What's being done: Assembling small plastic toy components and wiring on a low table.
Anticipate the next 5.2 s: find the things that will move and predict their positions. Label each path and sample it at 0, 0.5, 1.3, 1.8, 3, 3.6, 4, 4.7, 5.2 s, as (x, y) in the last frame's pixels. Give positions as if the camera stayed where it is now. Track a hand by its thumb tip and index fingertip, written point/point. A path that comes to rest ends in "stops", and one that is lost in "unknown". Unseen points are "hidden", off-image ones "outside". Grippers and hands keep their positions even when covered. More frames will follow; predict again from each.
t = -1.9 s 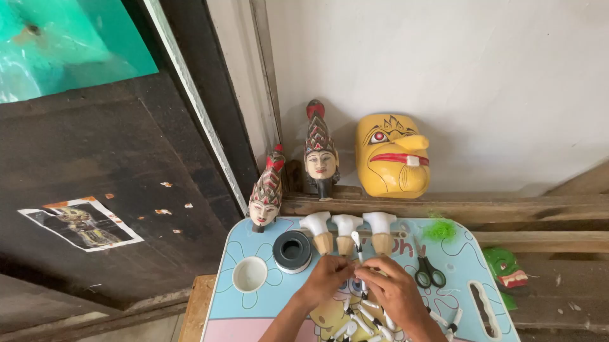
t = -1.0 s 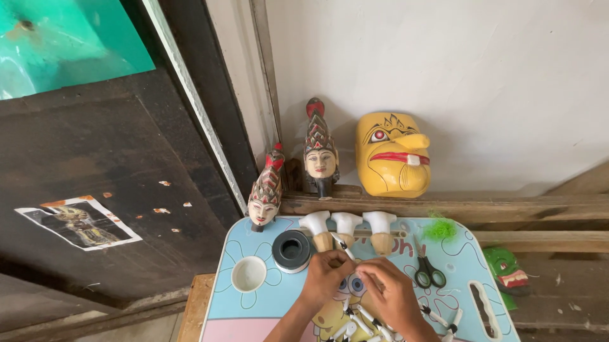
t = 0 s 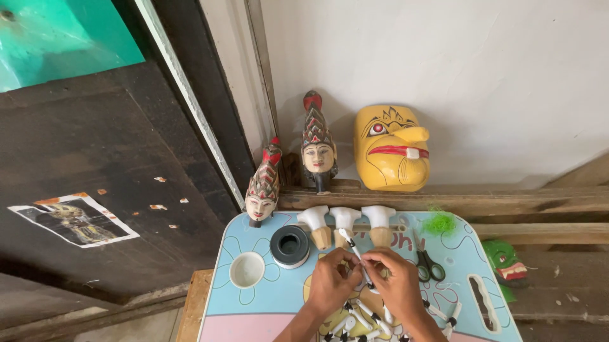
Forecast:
right hand: (366, 267)/(363, 258) (365, 268)/(362, 259) (364, 267)/(365, 260) (366, 269)/(363, 255) (365, 273)/(370, 265) (365, 270)/(363, 256) (363, 269)/(363, 255) (365, 267)/(364, 256) (364, 271)/(373, 267)

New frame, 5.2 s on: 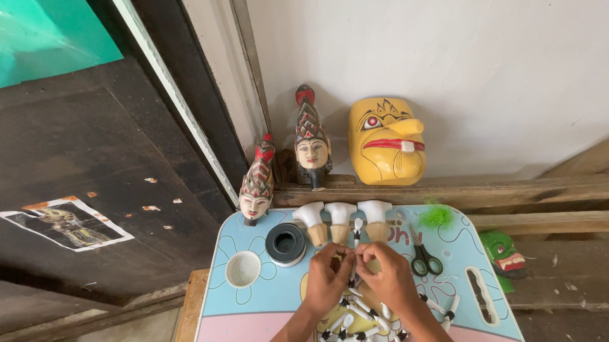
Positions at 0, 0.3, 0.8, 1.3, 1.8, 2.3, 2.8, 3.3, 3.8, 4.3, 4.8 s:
right hand: (360, 267)/(369, 263) (357, 266)/(373, 263) (361, 263)/(378, 261) (361, 263)/(374, 262) (359, 265)/(361, 258) (360, 264)/(359, 252) (362, 265)/(361, 255) (361, 266)/(360, 256) (362, 267)/(362, 257) (362, 269)/(360, 259) (360, 270)/(359, 263)

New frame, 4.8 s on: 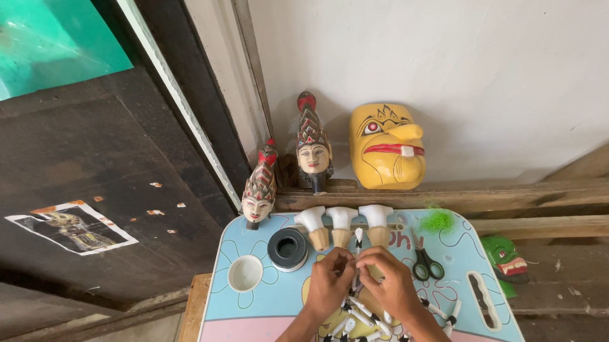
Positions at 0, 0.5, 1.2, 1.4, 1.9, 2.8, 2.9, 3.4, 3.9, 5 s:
left hand: (352, 267)/(353, 264) (352, 268)/(353, 265) (351, 260)/(351, 252) (352, 257)/(352, 246) (354, 257)/(358, 255) (355, 259)/(358, 255) (355, 258)/(358, 254) (356, 261)/(360, 257) (361, 266)/(361, 257) (360, 267)/(360, 266)
right hand: (361, 273)/(360, 267) (363, 273)/(360, 266) (366, 270)/(368, 268) (368, 265)/(371, 265) (371, 267)/(373, 264) (369, 260)/(369, 254) (373, 259)/(366, 252) (364, 266)/(361, 256) (365, 265)/(364, 256) (377, 268)/(367, 262)

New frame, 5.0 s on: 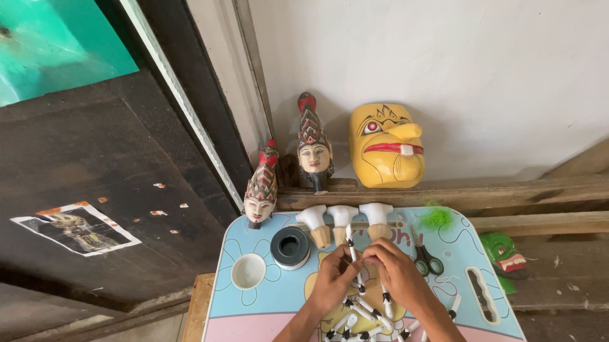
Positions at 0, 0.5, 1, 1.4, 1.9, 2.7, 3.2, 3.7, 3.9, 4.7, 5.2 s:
black-handled scissors: (424, 256) (424, 256) (424, 256) (424, 256) (424, 256) (424, 256) (424, 256) (424, 256) (424, 256) (405, 250) (377, 281)
left hand: (360, 264)/(360, 263) (357, 258)/(357, 260) (358, 258)/(360, 249) (361, 261)/(364, 250) (357, 260)/(362, 250) (356, 260)/(360, 249) (358, 263)/(360, 252) (357, 258)/(358, 249) stops
right hand: (377, 264)/(367, 258) (372, 259)/(369, 258) (369, 258)/(370, 255) (369, 258)/(368, 254) (368, 261)/(369, 255) (366, 263)/(367, 258) (368, 262)/(369, 257) (383, 255)/(383, 250) (418, 252)/(418, 246) (408, 265)/(407, 240) (383, 308)/(373, 242)

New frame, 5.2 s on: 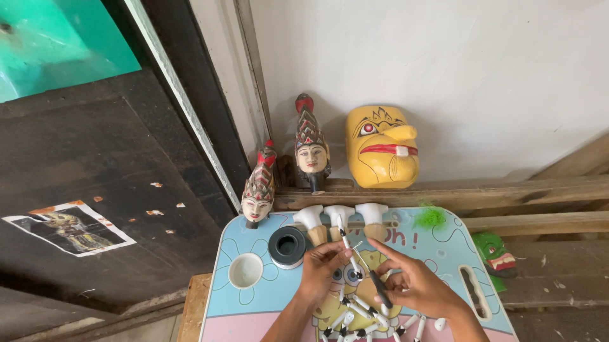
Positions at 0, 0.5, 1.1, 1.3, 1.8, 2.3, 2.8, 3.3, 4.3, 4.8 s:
black-handled scissors: (372, 276) (369, 275) (369, 278) (370, 278) (370, 279) (368, 278) (366, 273) (367, 273) (377, 267) (406, 245)
right hand: (378, 304)/(368, 240) (380, 300)/(366, 240) (378, 299)/(360, 244) (375, 303)/(360, 241) (370, 303)/(357, 246) (371, 302)/(357, 246) (378, 297)/(359, 247) (372, 296)/(359, 248) (378, 287)/(365, 249) (407, 263)/(406, 230)

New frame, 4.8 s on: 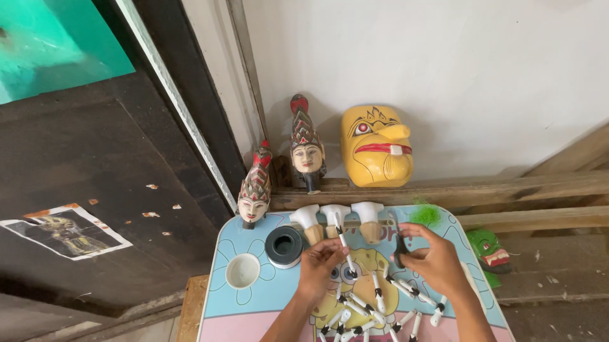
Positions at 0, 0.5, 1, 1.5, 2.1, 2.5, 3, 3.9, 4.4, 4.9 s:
white jointed puppet arm with black bands: (344, 246) (347, 247) (347, 250) (348, 251) (349, 253) stops
black-handled scissors: (400, 243) (413, 253) stops
left hand: (346, 252)/(345, 244) (346, 253)/(347, 243) (346, 256)/(346, 246) (349, 258)/(348, 248) (351, 261)/(352, 250) stops
right hand: (402, 261)/(400, 229) (420, 264)/(408, 248) (412, 269)/(407, 249) (365, 259)/(359, 247) (359, 261)/(354, 252) (359, 262)/(358, 257) (358, 262)/(357, 258) (358, 269)/(359, 263) stops

